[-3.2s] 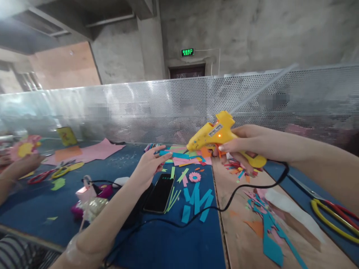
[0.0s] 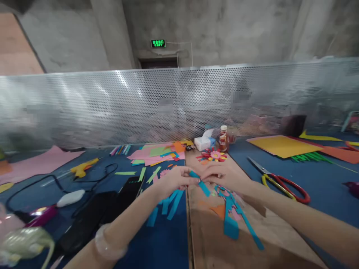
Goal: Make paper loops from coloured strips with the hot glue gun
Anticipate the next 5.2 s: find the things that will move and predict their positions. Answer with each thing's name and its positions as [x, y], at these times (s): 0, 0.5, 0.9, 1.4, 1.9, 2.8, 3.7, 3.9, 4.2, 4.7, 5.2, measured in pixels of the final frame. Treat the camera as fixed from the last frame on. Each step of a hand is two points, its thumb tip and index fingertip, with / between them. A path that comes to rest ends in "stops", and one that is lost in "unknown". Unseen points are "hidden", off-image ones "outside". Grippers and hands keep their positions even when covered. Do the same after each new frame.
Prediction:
blue paper strip: [200, 183] [202, 198] [207, 198] [206, 200] [206, 191] [206, 194] stops
left hand: [201, 180]/[198, 179] [204, 195]/[205, 195] [206, 192]/[203, 191] [209, 196]/[208, 194] [209, 193]/[212, 195] [207, 193]/[209, 196] [207, 192]/[210, 196] [206, 190]/[211, 196] [204, 192]/[210, 196] [207, 192]/[208, 197] [206, 193]/[207, 198]
right hand: [204, 180]/[201, 182] [207, 196]/[208, 201] [210, 194]/[209, 199] [212, 202]/[207, 203] [209, 196]/[213, 202] stops

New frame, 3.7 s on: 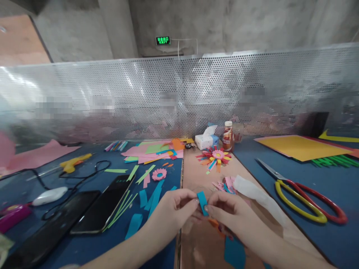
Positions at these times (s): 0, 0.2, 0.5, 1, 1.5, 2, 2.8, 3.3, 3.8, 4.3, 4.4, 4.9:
blue paper strip: [203, 203] [202, 203] [202, 204] [203, 204] [202, 204] [205, 209] [211, 217] [212, 216] hidden hidden hidden hidden
left hand: [204, 201]/[207, 206] [202, 198]/[208, 206] [199, 201]/[208, 207] [203, 201]/[205, 208] [202, 201]/[203, 209] [200, 206]/[206, 213] [205, 223]/[207, 218] [204, 223]/[209, 226] [204, 224]/[212, 226] [202, 224]/[213, 225] stops
right hand: [204, 205]/[211, 215] [204, 207]/[210, 215] [205, 207]/[210, 214] [205, 207]/[210, 214] [204, 207]/[210, 214] [209, 203]/[208, 201] [218, 213]/[219, 215] [212, 221]/[213, 211] [210, 230]/[203, 222] [214, 221]/[204, 217] [212, 219]/[204, 221] [209, 226]/[199, 216]

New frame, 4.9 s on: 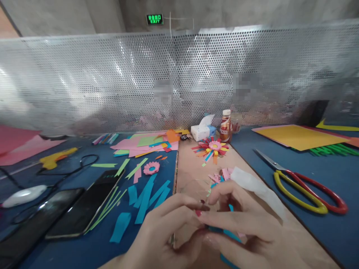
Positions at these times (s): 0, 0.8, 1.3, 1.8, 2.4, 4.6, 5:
blue paper strip: hidden hidden hidden [214, 225] [216, 226] hidden [155, 256]
left hand: [199, 228]/[212, 230] [200, 228]/[211, 230] [205, 230]/[213, 230] [208, 234]/[211, 242] [208, 236]/[212, 241] unknown
right hand: [205, 232]/[193, 221] [208, 229]/[194, 220] [207, 233]/[191, 218] [203, 249]/[191, 203] [201, 245]/[191, 194] unknown

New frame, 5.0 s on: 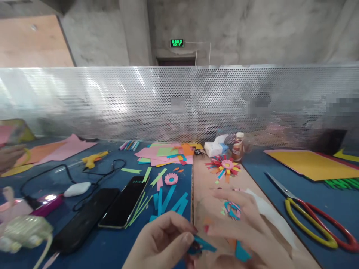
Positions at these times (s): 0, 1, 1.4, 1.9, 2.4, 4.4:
yellow hot glue gun: [93, 159] [93, 159] [93, 159] [93, 159] [93, 159] [114, 114]
blue paper strip: [202, 244] [188, 264] [186, 264] [183, 253] [156, 239] [136, 227]
blue paper strip: [160, 203] [160, 203] [160, 203] [160, 203] [160, 203] [170, 239]
left hand: [194, 230]/[194, 234] [180, 247]/[183, 246] [178, 250]/[182, 249] [181, 256]/[185, 252] [151, 242]/[153, 240] [114, 114]/[115, 113]
right hand: [212, 248]/[213, 237] [218, 257]/[208, 258] [216, 250]/[209, 268] unknown

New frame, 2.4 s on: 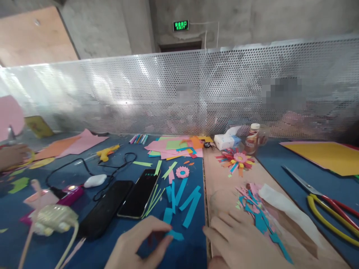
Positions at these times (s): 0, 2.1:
yellow hot glue gun: [106, 152] [122, 107]
blue paper strip: [176, 235] [155, 223]
blue paper strip: [173, 197] [185, 234]
left hand: [169, 236]/[171, 233] [123, 108]/[124, 107]
right hand: [204, 238]/[208, 234] [200, 223]/[195, 221]

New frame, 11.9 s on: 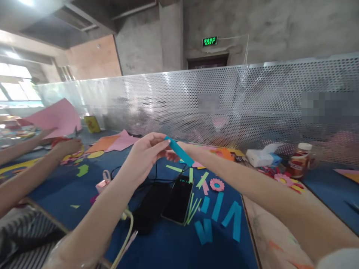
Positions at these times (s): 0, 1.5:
blue paper strip: [180, 152] [330, 206]
left hand: [171, 141]/[169, 140] [327, 197]/[322, 195]
right hand: [165, 148]/[164, 151] [340, 217]/[345, 226]

